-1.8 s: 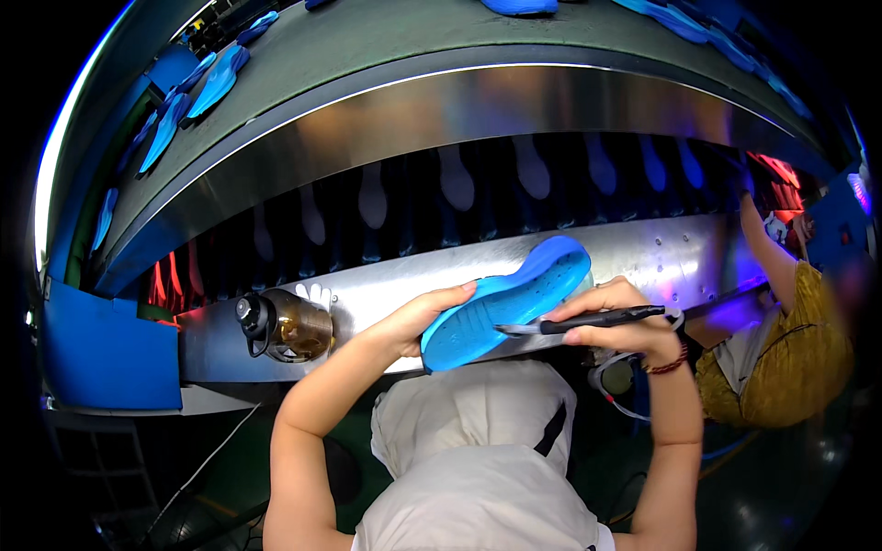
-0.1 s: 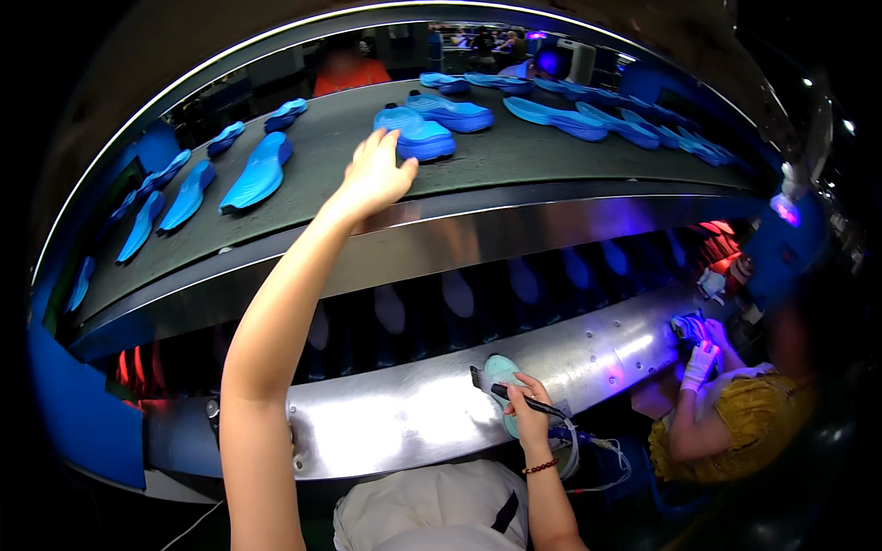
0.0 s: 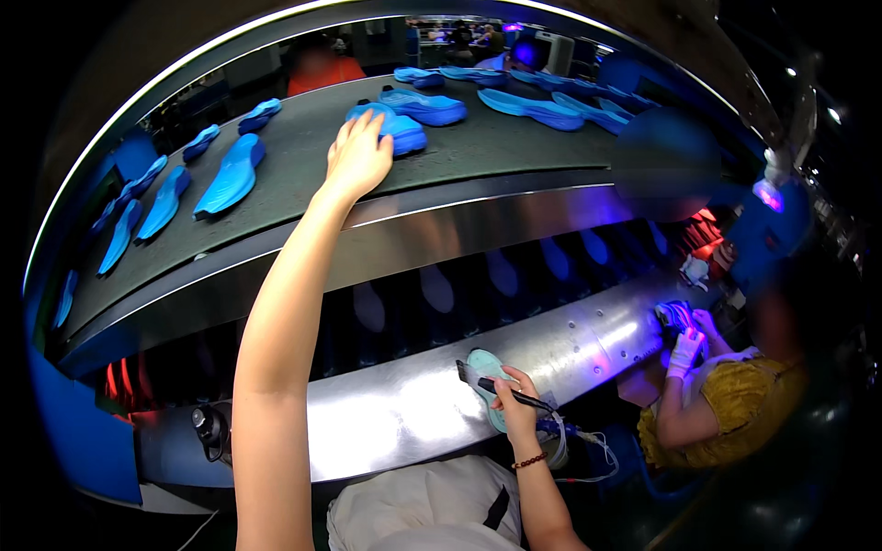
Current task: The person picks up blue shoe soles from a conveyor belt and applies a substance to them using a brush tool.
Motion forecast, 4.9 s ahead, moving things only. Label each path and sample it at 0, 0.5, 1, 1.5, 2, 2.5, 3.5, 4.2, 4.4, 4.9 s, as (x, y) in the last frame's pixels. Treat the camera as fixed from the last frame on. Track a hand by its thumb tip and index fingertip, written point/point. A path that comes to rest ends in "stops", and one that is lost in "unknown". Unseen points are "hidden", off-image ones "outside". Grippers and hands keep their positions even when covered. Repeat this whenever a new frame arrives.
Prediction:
black glue brush with tube: (502, 388) (511, 390) (505, 385) (483, 385) (472, 404) (450, 381) (468, 443) (466, 422) (479, 425) (466, 450)
blue shoe sole: (390, 129) (345, 187) (274, 321) (373, 424) (430, 416) (431, 413) (385, 390) (349, 370) (349, 370) (442, 397)
left hand: (388, 145)/(377, 122) (290, 192)/(296, 180) (239, 389)/(289, 345) (348, 411)/(373, 409) (377, 399)/(439, 399) (380, 398)/(436, 389) (330, 383)/(412, 367) (287, 374)/(367, 340) (290, 365)/(372, 339) (393, 410)/(430, 393)
right hand: (498, 380)/(502, 370) (506, 380)/(513, 371) (504, 372)/(508, 366) (479, 377)/(469, 372) (462, 410)/(454, 396) (436, 384)/(434, 374) (444, 459)/(432, 446) (456, 433)/(447, 419) (463, 444)/(453, 431) (457, 466)/(444, 453)

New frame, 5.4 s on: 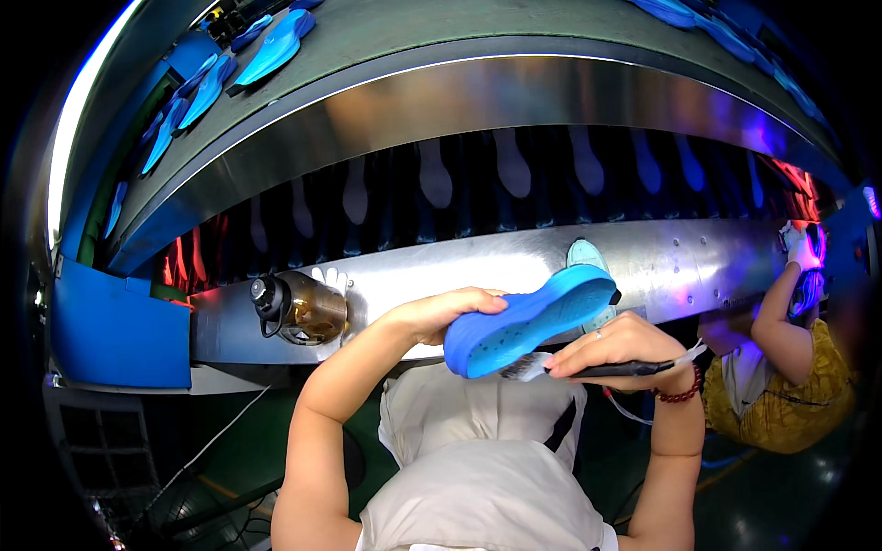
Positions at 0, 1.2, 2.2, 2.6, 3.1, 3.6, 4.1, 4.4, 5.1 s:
black glue brush with tube: (590, 368) (528, 371) (568, 348) (547, 336) (562, 327) (568, 384) (577, 377) (604, 345) (594, 263)
blue shoe sole: (531, 321) (476, 281) (449, 248) (504, 211) (517, 206) (552, 258) (535, 325) (523, 315) (515, 287)
left hand: (506, 303)/(527, 308) (416, 250)/(488, 239) (372, 214)/(462, 197) (443, 275)/(498, 236) (438, 238)/(498, 221) (481, 246)/(523, 242) (521, 299)/(528, 314) (497, 288)/(511, 302) (475, 277)/(510, 280)
right hand: (576, 382)/(563, 371) (518, 364)/(514, 355) (553, 361)/(546, 344) (551, 346)/(549, 328) (555, 343)/(552, 320) (542, 390)/(536, 373) (568, 385)/(552, 376) (585, 364)/(574, 347) (583, 248)/(586, 247)

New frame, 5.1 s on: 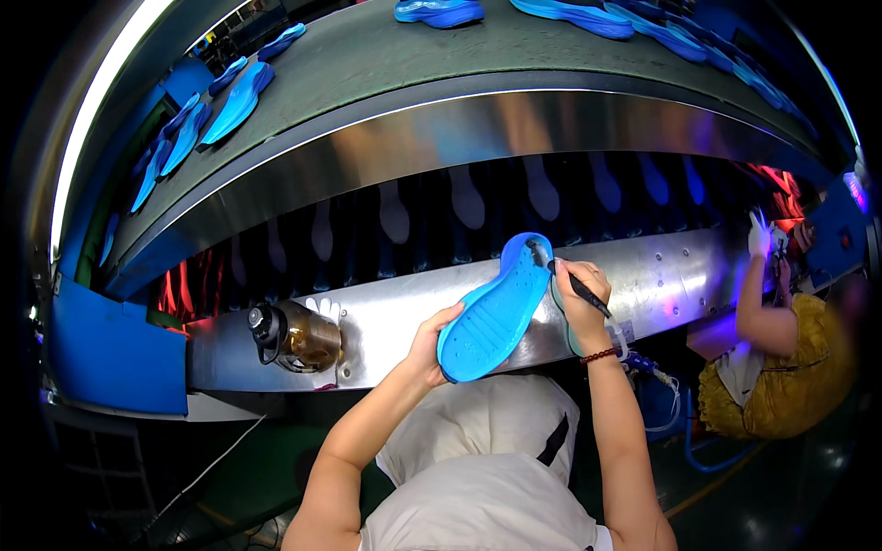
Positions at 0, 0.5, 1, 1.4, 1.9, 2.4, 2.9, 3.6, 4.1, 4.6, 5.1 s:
black glue brush with tube: (571, 281) (594, 318) (607, 293) (608, 288) (611, 280) (609, 274) (542, 268) (534, 322) (551, 325) (555, 377) (551, 320)
blue shoe sole: (498, 309) (468, 167) (304, 55) (300, 69) stops
blue shoe sole: (440, 11) (440, 11) (440, 11) (420, 17) (427, 71) (466, 331) (508, 324) (497, 323) (465, 284) (436, 267) (461, 230)
left hand: (459, 301)/(493, 302) (384, 197)/(438, 169) (328, 23)/(333, 45) (496, 35)/outside (367, 52)/(329, 47) (427, 339)/(497, 327) (458, 301)/(526, 304) (438, 294)/(509, 288) (401, 276)/(488, 258) (366, 268)/(457, 237) (405, 266)/(487, 235)
right hand: (559, 268)/(562, 267) (618, 306)/(593, 313) (626, 282)/(608, 284) (620, 283)/(609, 277) (609, 280)/(607, 266) (612, 272)/(607, 261) (530, 265)/(528, 255) (513, 327)/(511, 310) (534, 339)/(531, 316) (538, 385)/(530, 366) (548, 334)/(541, 316)

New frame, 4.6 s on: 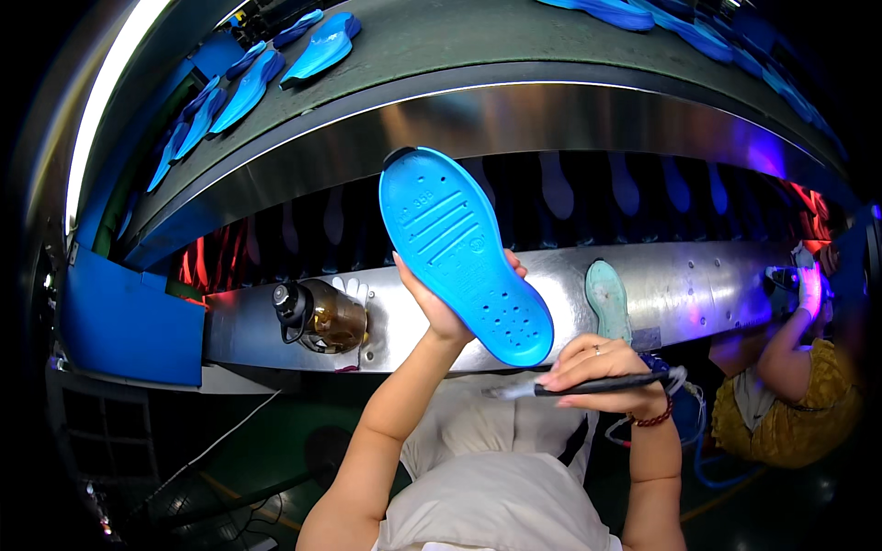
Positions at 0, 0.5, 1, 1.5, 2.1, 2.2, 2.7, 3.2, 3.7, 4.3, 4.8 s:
black glue brush with tube: (579, 386) (580, 325) (579, 383) (591, 360) (597, 348) (578, 322) (580, 330) (582, 374) (582, 328) (577, 359) (577, 398)
blue shoe sole: (464, 258) (493, 220) (564, 291) (544, 321) (485, 297) (505, 315) (500, 314) (468, 284) (472, 241) (520, 221) (562, 252)
left hand: (390, 255)/(489, 228) (431, 257)/(520, 228) (515, 285)/(548, 297) (507, 303)/(530, 318) (431, 249)/(507, 247) (444, 261)/(523, 255) (435, 264)/(516, 253) (394, 247)/(476, 221) (405, 224)/(486, 206) (450, 253)/(511, 239) (495, 240)/(546, 253)
right hand: (561, 392)/(555, 372) (576, 340)/(571, 320) (561, 402)/(552, 386) (580, 377)/(572, 362) (583, 361)/(579, 335) (565, 331)/(560, 314) (552, 340)/(553, 330) (562, 396)/(555, 379) (578, 335)/(573, 318) (554, 368)/(551, 349) (545, 415)/(538, 402)

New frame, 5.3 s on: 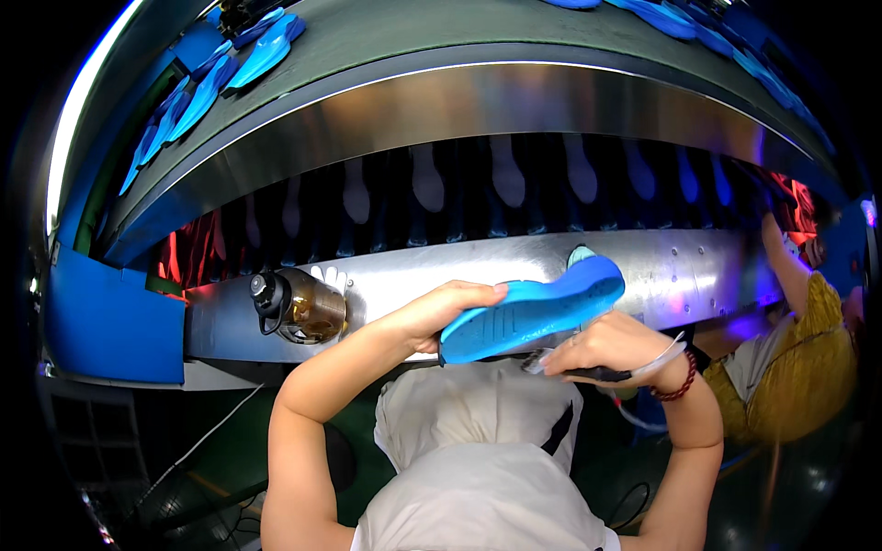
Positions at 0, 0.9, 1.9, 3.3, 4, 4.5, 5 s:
black glue brush with tube: (579, 371) (563, 303) (594, 232) hidden hidden hidden hidden
blue shoe sole: (532, 311) (534, 279) (513, 264) outside stops
left hand: (508, 285)/(520, 300) (503, 263)/(528, 279) (484, 257)/(501, 263) (325, 30)/(344, 49) (321, 42)/(317, 42) (328, 36)/(335, 24) (321, 34)/(315, 23)
right hand: (574, 371)/(558, 370) (539, 295)/(550, 317) (594, 209)/(588, 238) (582, 157)/(603, 126) (574, 149)/(598, 122) (579, 146)/(596, 122) (587, 140)/(593, 119)

